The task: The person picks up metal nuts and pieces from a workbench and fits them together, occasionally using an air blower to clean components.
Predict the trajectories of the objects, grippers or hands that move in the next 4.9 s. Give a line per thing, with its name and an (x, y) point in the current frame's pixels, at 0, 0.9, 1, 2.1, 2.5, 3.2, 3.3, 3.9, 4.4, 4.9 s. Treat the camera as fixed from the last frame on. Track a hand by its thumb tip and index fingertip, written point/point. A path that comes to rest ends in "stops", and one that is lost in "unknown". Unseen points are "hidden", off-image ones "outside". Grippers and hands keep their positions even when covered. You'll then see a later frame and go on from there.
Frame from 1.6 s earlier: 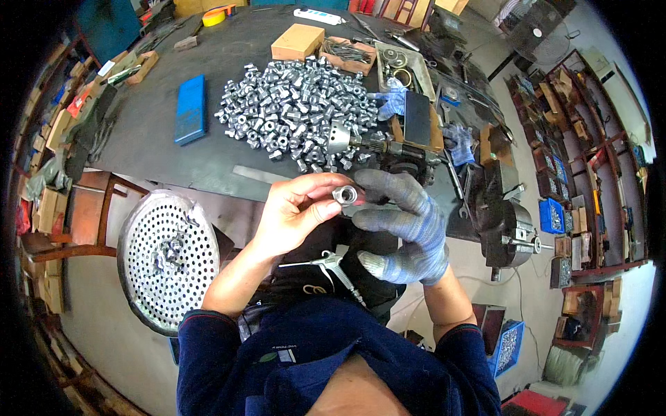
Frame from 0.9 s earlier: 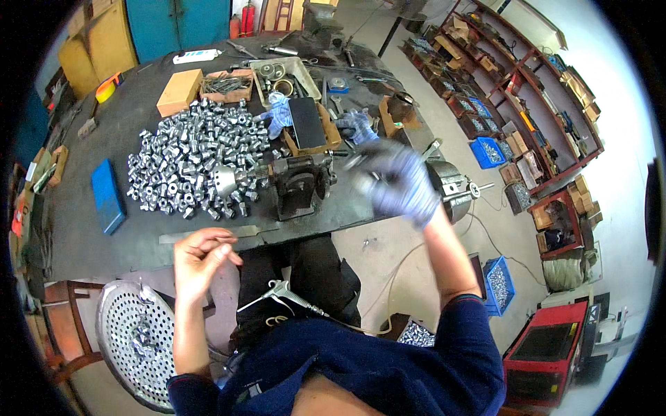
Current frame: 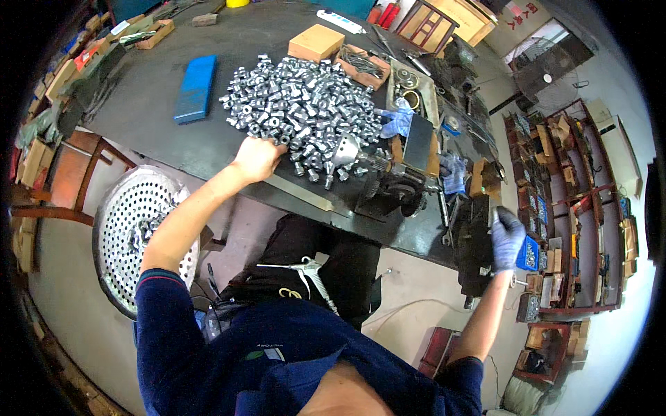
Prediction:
black crank handle: (435, 189) (451, 188) (450, 189) (435, 191) (435, 194) (441, 187) (440, 183) (436, 186) (427, 211) (429, 210)
small silver elbow fitting: (279, 147) (331, 146) (332, 145) (333, 150) (333, 145) stops
left hand: (276, 161)/(278, 153) (334, 140)/(338, 141) (335, 140)/(338, 142) (333, 143)/(337, 144) (333, 140)/(335, 148) (334, 140)/(338, 143) (332, 142)/(336, 146) (331, 138)/(335, 144) stops
right hand: (493, 213)/(497, 210) (475, 174)/(461, 162) (473, 172)/(460, 161) (443, 177)/(436, 174) (444, 176)/(433, 174) (450, 162)/(452, 161) (451, 160)/(450, 161) (444, 162)/(446, 158) (442, 195)/(434, 188) (444, 196)/(433, 188)

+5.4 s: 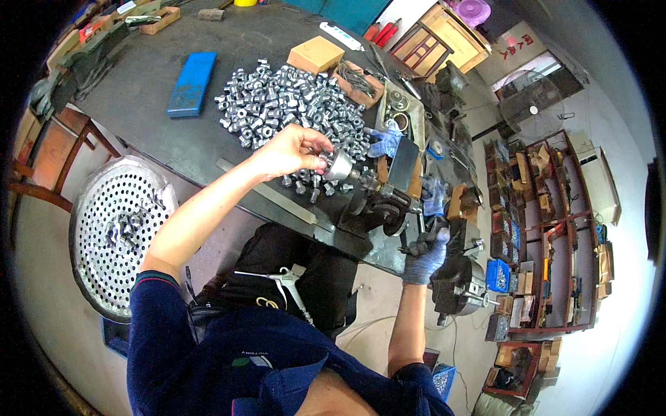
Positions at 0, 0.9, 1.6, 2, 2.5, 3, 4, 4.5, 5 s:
black crank handle: (414, 248) (414, 212) (406, 247) (426, 204) (402, 244) (402, 240) (408, 248) stops
small silver elbow fitting: (325, 159) (328, 164) (322, 159) (204, 170) (112, 212) hidden hidden hidden hidden
small silver elbow fitting: hidden hidden hidden hidden hidden (257, 153) (323, 159) stops
left hand: (324, 162)/(331, 155) (333, 155)/(333, 158) (326, 148)/(326, 153) (203, 161)/(204, 159) (114, 207)/(108, 198) (264, 160)/(252, 154) (323, 162)/(329, 155) (325, 154)/(326, 160) (326, 151)/(329, 157)
right hand: (448, 231)/(436, 232) (424, 197)/(416, 193) (437, 230)/(423, 232) (457, 192)/(445, 191) (431, 232)/(419, 236) (428, 227)/(413, 236) (436, 232)/(421, 239) (440, 234)/(428, 236) (440, 231)/(427, 233)

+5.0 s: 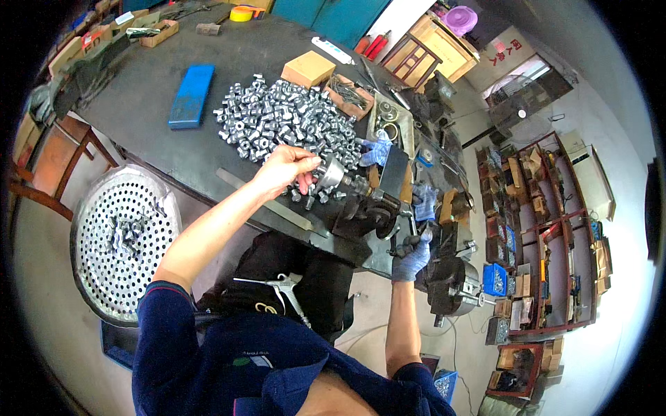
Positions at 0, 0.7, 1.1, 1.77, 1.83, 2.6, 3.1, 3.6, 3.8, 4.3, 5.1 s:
black crank handle: (403, 249) (401, 250) (400, 250) (420, 205) (414, 204) (403, 216) (405, 250) (417, 209) (420, 239) (393, 235) (395, 240)
small silver elbow fitting: (316, 170) (312, 171) (314, 169) (316, 165) (314, 166) (318, 171) (314, 168) (182, 187) (127, 230) hidden hidden
small silver elbow fitting: hidden hidden hidden hidden hidden hidden hidden hidden hidden (246, 153) (315, 168)
left hand: (316, 160)/(319, 166) (314, 161)/(316, 166) (314, 161)/(315, 168) (314, 174)/(319, 163) (314, 173)/(318, 162) (321, 163)/(319, 170) (316, 157)/(314, 170) (182, 181)/(184, 184) (126, 223)/(125, 222) (248, 161)/(244, 149) (308, 164)/(312, 163)
right hand: (429, 232)/(417, 236) (429, 233)/(418, 239) (427, 234)/(413, 243) (443, 189)/(431, 194) (436, 186)/(426, 188) (411, 201)/(408, 196) (433, 233)/(419, 238) (441, 193)/(432, 195) (450, 223)/(434, 230) (412, 222)/(403, 217) (414, 225)/(405, 221)

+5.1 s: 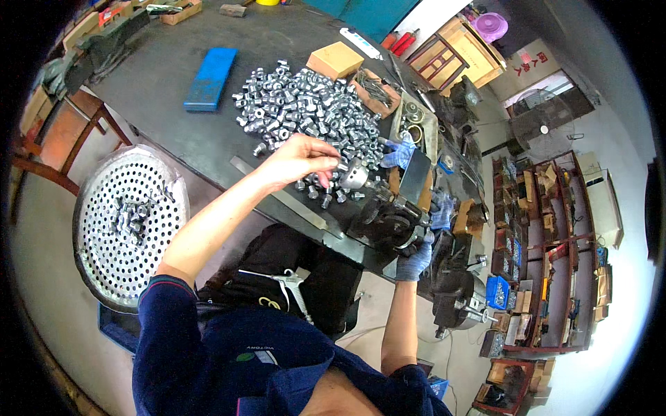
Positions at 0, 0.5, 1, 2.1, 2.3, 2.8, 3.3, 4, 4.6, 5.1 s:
black crank handle: (410, 246) (408, 253) (414, 259) (409, 242) (414, 234) (434, 250) (437, 216) (410, 242) (409, 249) (409, 248)
small silver elbow fitting: (340, 166) (337, 167) (342, 167) (340, 168) (343, 170) (337, 166) (272, 159) hidden hidden hidden
small silver elbow fitting: (260, 150) (260, 150) (260, 150) (260, 150) (260, 150) (260, 150) (260, 150) (260, 150) (262, 149) (322, 163)
left hand: (333, 162)/(337, 160) (336, 164)/(339, 163) (340, 164)/(344, 163) (339, 173)/(346, 165) (343, 168)/(347, 166) (340, 159)/(338, 167) (260, 153)/(262, 152) (214, 151)/(213, 144) (257, 158)/(255, 152) (322, 159)/(326, 156)
right hand: (431, 234)/(422, 228) (434, 240)/(421, 248) (440, 245)/(426, 252) (427, 227)/(422, 217) (427, 217)/(422, 211) (469, 239)/(452, 243) (452, 198)/(445, 195) (430, 232)/(419, 227) (433, 236)/(419, 244) (433, 236)/(420, 238)

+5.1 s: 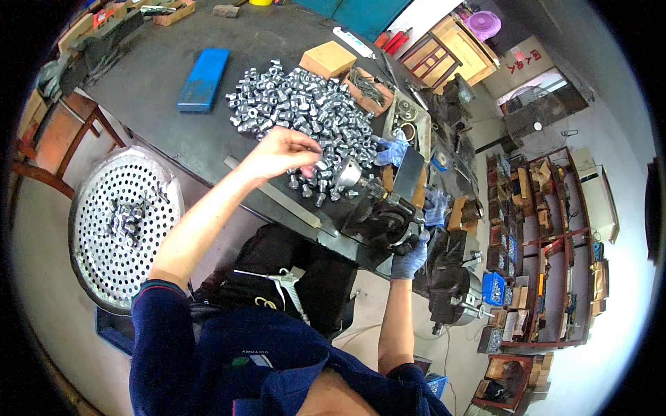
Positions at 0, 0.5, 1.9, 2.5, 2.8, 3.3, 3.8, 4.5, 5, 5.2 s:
black crank handle: (404, 245) (405, 252) (404, 243) (405, 253) (411, 225) (427, 250) (429, 211) (399, 248) stops
small silver elbow fitting: (315, 161) (334, 163) (339, 166) (338, 165) (335, 166) (333, 165) (224, 169) hidden hidden hidden
left hand: (316, 158)/(319, 155) (331, 166)/(336, 159) (339, 161)/(341, 167) (342, 158)/(342, 162) (342, 155)/(341, 159) (336, 151)/(338, 161) (223, 163)/(220, 162) (247, 200)/(247, 183) (248, 249)/(258, 238) (241, 249)/(247, 236)
right hand: (428, 233)/(415, 235) (433, 240)/(419, 246) (423, 232)/(414, 227) (434, 243)/(419, 245) (429, 210)/(423, 205) (460, 242)/(444, 242) (454, 197)/(446, 197) (412, 242)/(409, 243) (283, 291)/(284, 294) (284, 294)/(287, 292)

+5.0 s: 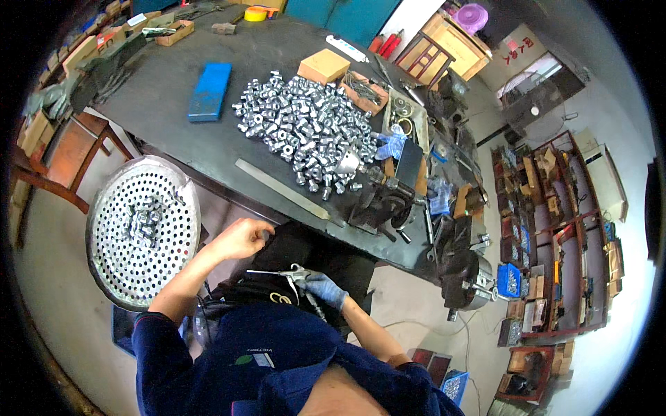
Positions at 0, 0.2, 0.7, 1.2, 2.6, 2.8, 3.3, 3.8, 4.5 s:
silver air blow gun: (297, 276) (295, 274) (312, 261) (287, 244) (275, 205) (279, 205) (278, 206) (274, 204) (253, 263)
black crank handle: (403, 236) (403, 236) (403, 236) (403, 236) (420, 211) (426, 216) (444, 206) (431, 239) (403, 209)
left hand: (262, 243)/(270, 233) (255, 243)/(260, 231) (266, 256)/(269, 239) (300, 262)/(302, 237) (295, 223)/(289, 219) (296, 222)/(289, 219) (295, 222)/(286, 221) (288, 217)/(287, 212) (266, 274)/(262, 264)
right hand: (297, 286)/(299, 290) (298, 290)/(302, 289) (314, 277)/(310, 276) (267, 292)/(274, 258) (432, 191)/(426, 185) (433, 196)/(425, 192) (466, 187)/(452, 187) (456, 220)/(444, 225) (481, 171)/(473, 167)

